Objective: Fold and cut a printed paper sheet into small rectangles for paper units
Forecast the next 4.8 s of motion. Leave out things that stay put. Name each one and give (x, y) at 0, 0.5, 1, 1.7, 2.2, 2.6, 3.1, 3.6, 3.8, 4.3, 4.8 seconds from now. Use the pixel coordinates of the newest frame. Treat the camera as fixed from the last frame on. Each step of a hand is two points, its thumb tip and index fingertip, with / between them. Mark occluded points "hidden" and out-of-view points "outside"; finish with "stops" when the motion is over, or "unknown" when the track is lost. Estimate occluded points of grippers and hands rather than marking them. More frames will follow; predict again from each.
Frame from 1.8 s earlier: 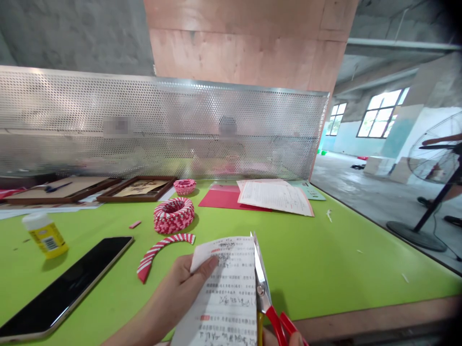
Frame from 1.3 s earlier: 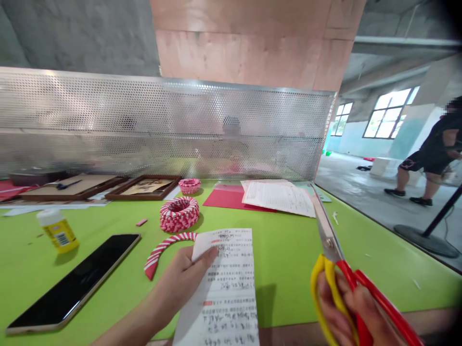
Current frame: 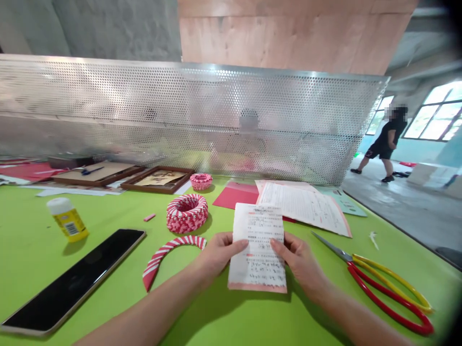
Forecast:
folded printed paper with pink border: (258, 247) (259, 250) (261, 250) (268, 265) (269, 268) (270, 267) (250, 228) (255, 234) (259, 237) (268, 236) (262, 249)
left hand: (250, 241)/(255, 244) (254, 247)/(258, 244) (253, 247)/(260, 245) (248, 245)/(253, 237) (244, 249)/(252, 247) (245, 249)/(248, 252) (234, 226)/(235, 225) (233, 236)/(242, 234) (237, 244)/(249, 242) (250, 240)/(249, 224) (255, 246)/(261, 248)
right hand: (273, 241)/(263, 234) (273, 245)/(263, 234) (274, 246)/(263, 234) (280, 244)/(275, 240) (284, 244)/(285, 249) (284, 245)/(287, 251) (280, 240)/(269, 234) (281, 236)/(272, 226) (272, 242)/(262, 242) (278, 239)/(276, 245) (273, 250)/(275, 256)

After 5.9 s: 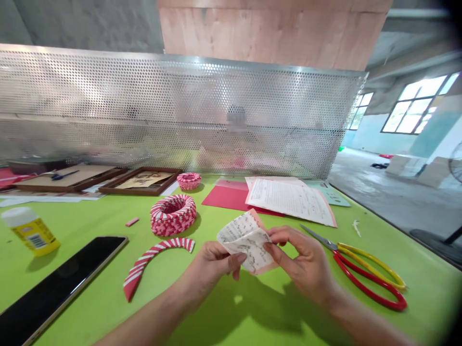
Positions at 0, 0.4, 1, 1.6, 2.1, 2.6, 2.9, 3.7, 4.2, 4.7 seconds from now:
folded printed paper with pink border: (248, 242) (246, 239) (252, 250) (255, 253) (248, 234) (238, 228) (243, 232) (246, 228) (249, 225) (244, 229)
left hand: (247, 258)/(244, 275) (245, 254)/(248, 258) (246, 255)/(250, 253) (245, 255)/(251, 264) (239, 244)/(244, 257) (231, 240)/(234, 257) (238, 245)/(243, 261) (245, 255)/(249, 257) (242, 248)/(243, 259) (240, 245)/(250, 247)
right hand: (269, 248)/(268, 249) (266, 246)/(262, 237) (266, 243)/(272, 256) (269, 242)/(276, 255) (275, 234)/(262, 231) (237, 248)/(240, 245) (239, 252)/(242, 251) (250, 246)/(250, 253) (253, 241)/(252, 244) (245, 249)/(243, 252)

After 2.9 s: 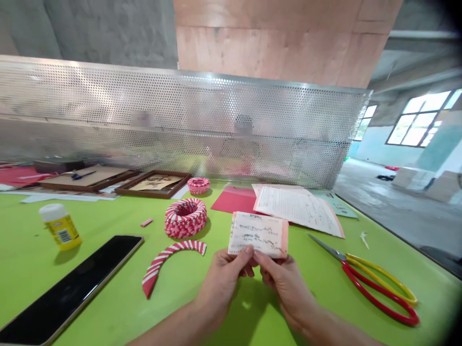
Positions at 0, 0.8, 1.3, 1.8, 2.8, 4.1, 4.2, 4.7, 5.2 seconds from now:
folded printed paper with pink border: (258, 235) (261, 232) (263, 230) (259, 233) (250, 229) (252, 284) (251, 282) (257, 281) (259, 284)
left hand: (254, 247)/(258, 264) (260, 257)/(264, 260) (257, 251)/(259, 261) (255, 248)/(263, 251) (246, 237)/(253, 246) (242, 241)/(248, 259) (242, 241)/(248, 257) (251, 247)/(252, 264) (254, 247)/(254, 265)
right hand: (255, 254)/(258, 254) (265, 249)/(265, 256) (266, 245)/(265, 248) (261, 252)/(258, 254) (274, 237)/(258, 258) (260, 251)/(252, 267) (259, 249)/(253, 266) (266, 249)/(261, 263) (269, 252)/(264, 263)

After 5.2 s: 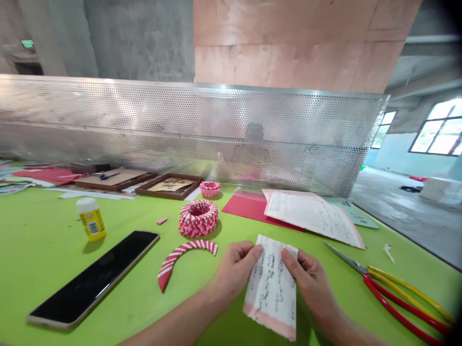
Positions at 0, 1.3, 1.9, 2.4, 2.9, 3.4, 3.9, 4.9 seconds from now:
folded printed paper with pink border: (272, 284) (284, 265) (272, 237) (272, 241) (270, 244) (274, 243) (274, 239) (275, 279)
left hand: (268, 246)/(267, 266) (277, 255)/(271, 270) (262, 234)/(267, 244) (266, 246)/(265, 254) (260, 240)/(264, 249) (263, 247)/(264, 258) (263, 246)/(258, 262) (273, 264)/(259, 276)
right hand: (283, 253)/(277, 265) (295, 239)/(290, 252) (295, 229)/(297, 220) (295, 235)/(295, 226) (284, 239)/(280, 245) (282, 238)/(280, 251) (285, 237)/(279, 249) (284, 250)/(280, 224)

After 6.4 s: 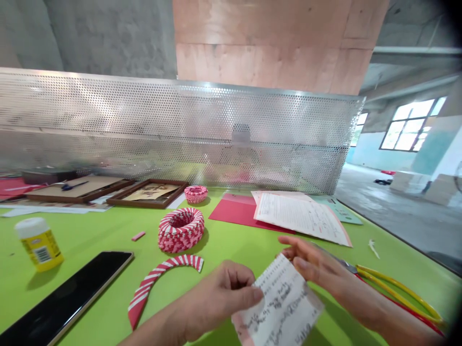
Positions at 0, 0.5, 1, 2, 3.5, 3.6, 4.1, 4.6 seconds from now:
folded printed paper with pink border: (278, 309) (276, 274) (277, 292) (258, 268) (257, 260) (254, 261) (252, 274) (261, 290)
left hand: (268, 296)/(259, 315) (261, 267)/(250, 288) (259, 268)/(256, 290) (247, 253)/(249, 263) (248, 251)/(257, 253) (249, 254)/(256, 256) (264, 270)/(265, 266) (275, 292)/(279, 291)
right hand: (294, 257)/(281, 239) (286, 250)/(284, 262) (285, 260)/(283, 270) (271, 261)/(269, 268) (272, 258)/(272, 258) (269, 261)/(264, 257) (261, 269)/(253, 268) (274, 251)/(276, 272)

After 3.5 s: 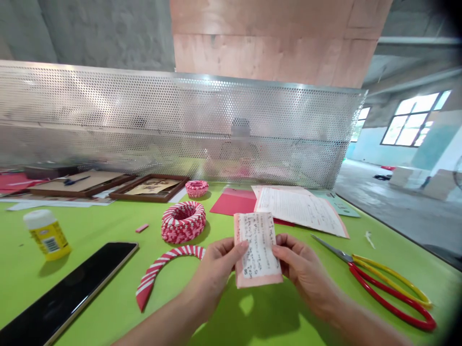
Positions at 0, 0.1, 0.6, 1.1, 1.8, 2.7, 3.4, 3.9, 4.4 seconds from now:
folded printed paper with pink border: (257, 249) (255, 250) (252, 262) (261, 276) (256, 272) (254, 323) (249, 301) (255, 326) (268, 255)
left hand: (248, 241)/(257, 243) (250, 243)/(256, 246) (264, 258)/(265, 255) (275, 277)/(278, 277) (265, 266)/(270, 262) (268, 299)/(259, 305) (247, 258)/(240, 265) (258, 286)/(249, 290) (252, 242)/(272, 255)
right hand: (272, 247)/(272, 247) (269, 250)/(264, 247) (261, 257)/(253, 256) (274, 241)/(275, 259) (271, 245)/(269, 262) (267, 311)/(282, 319) (284, 285)/(300, 310) (259, 301)/(278, 316) (280, 241)/(272, 247)

